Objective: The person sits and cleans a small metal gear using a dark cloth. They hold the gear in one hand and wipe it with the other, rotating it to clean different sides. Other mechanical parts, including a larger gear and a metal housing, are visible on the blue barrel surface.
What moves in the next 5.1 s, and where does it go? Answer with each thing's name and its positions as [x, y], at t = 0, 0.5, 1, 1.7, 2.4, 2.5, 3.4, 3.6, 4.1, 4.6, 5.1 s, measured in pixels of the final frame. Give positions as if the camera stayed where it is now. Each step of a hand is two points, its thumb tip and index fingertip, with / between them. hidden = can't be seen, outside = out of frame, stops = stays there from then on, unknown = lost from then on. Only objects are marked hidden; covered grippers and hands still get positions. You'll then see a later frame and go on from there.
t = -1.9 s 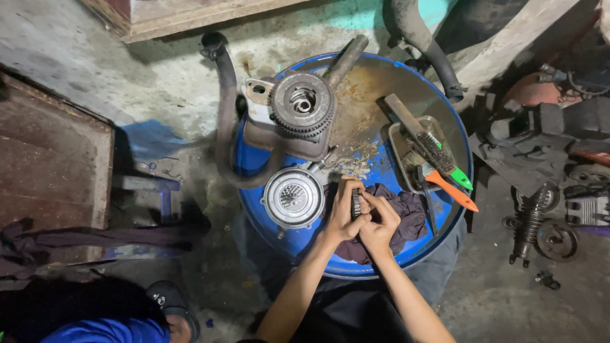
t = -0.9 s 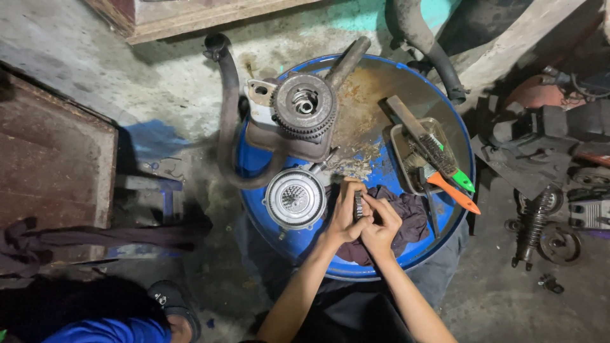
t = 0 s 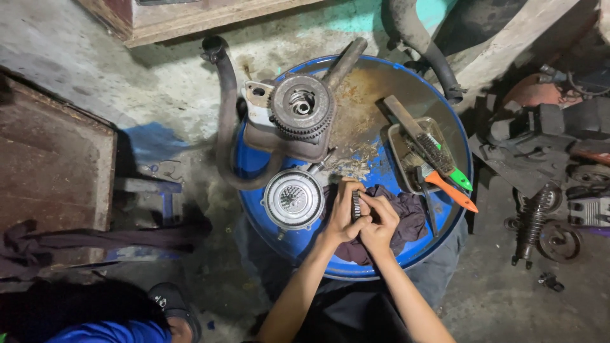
left hand: [370, 216]/[363, 191] [377, 220]/[364, 189] [368, 231]/[362, 196] stops
right hand: [362, 199]/[359, 196] [366, 199]/[364, 195] [372, 206]/[370, 201] [369, 208]/[367, 202] [363, 207]/[362, 211] [363, 207]/[362, 213] [366, 206]/[368, 213] [362, 207]/[367, 216] [364, 206]/[366, 215] [364, 203]/[367, 212] [363, 200]/[369, 209]

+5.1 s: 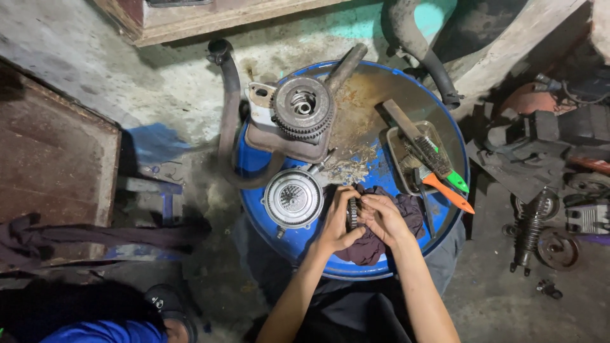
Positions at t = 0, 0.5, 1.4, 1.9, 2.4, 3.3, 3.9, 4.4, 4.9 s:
right hand: [362, 199]/[368, 208] [362, 199]/[367, 206] [355, 199]/[358, 209] [364, 203]/[368, 208] [362, 203]/[367, 211] [373, 202]/[370, 208] [367, 214]/[366, 216] [363, 216]/[361, 215] [365, 222]/[360, 217]

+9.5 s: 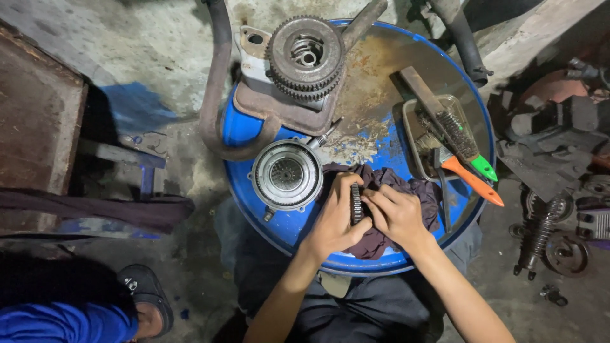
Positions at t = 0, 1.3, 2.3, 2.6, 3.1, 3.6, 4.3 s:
small metal gear: [356, 204] [351, 203] [356, 204] [353, 203] [348, 207] [345, 207] [335, 200]
left hand: [365, 220]/[362, 187] [363, 221]/[358, 185] [372, 222]/[360, 184] [371, 215]/[362, 184] [360, 203]/[362, 192] [365, 197]/[366, 196] [340, 190]/[342, 190]
right hand: [367, 197]/[362, 197] [384, 187]/[392, 199] [378, 201]/[379, 212] [389, 190]/[390, 206] [389, 188]/[390, 208] [384, 191]/[387, 210] [361, 207]/[368, 216]

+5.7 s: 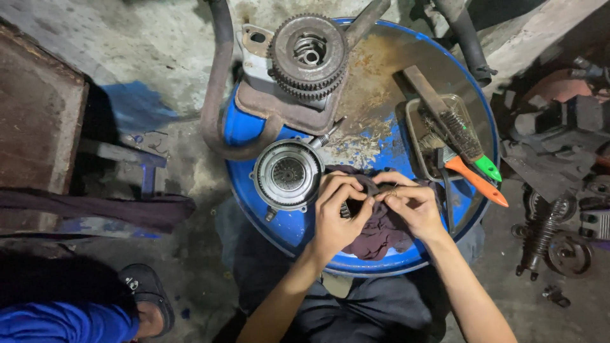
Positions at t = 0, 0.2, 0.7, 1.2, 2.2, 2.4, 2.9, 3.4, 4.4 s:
small metal gear: [346, 208] [346, 209] [348, 208] [346, 207] [350, 209] [352, 210] [357, 207] [360, 206] [373, 203]
left hand: [370, 195]/[363, 200] [368, 197]/[360, 204] [374, 196]/[374, 196] [368, 190]/[365, 201] [366, 194]/[371, 195] [372, 196]/[376, 195] [382, 198]/[386, 194] [386, 198]/[393, 192] [380, 216]/[375, 195]
right hand: [384, 198]/[379, 202] [397, 190]/[394, 194] [399, 194]/[392, 202] [410, 198]/[401, 204] [384, 204]/[390, 212] [379, 209]/[384, 213] [384, 216]/[398, 186] [382, 209]/[388, 199] [387, 200]/[389, 201]

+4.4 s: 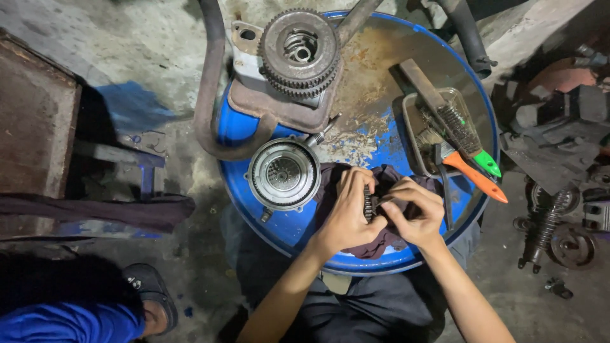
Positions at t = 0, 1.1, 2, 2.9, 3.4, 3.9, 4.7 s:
left hand: [375, 215]/[369, 195] [381, 199]/[376, 198] [384, 205]/[376, 195] [380, 209]/[368, 197] [379, 218]/[370, 186] [377, 218]/[376, 190] [379, 213]/[376, 194]

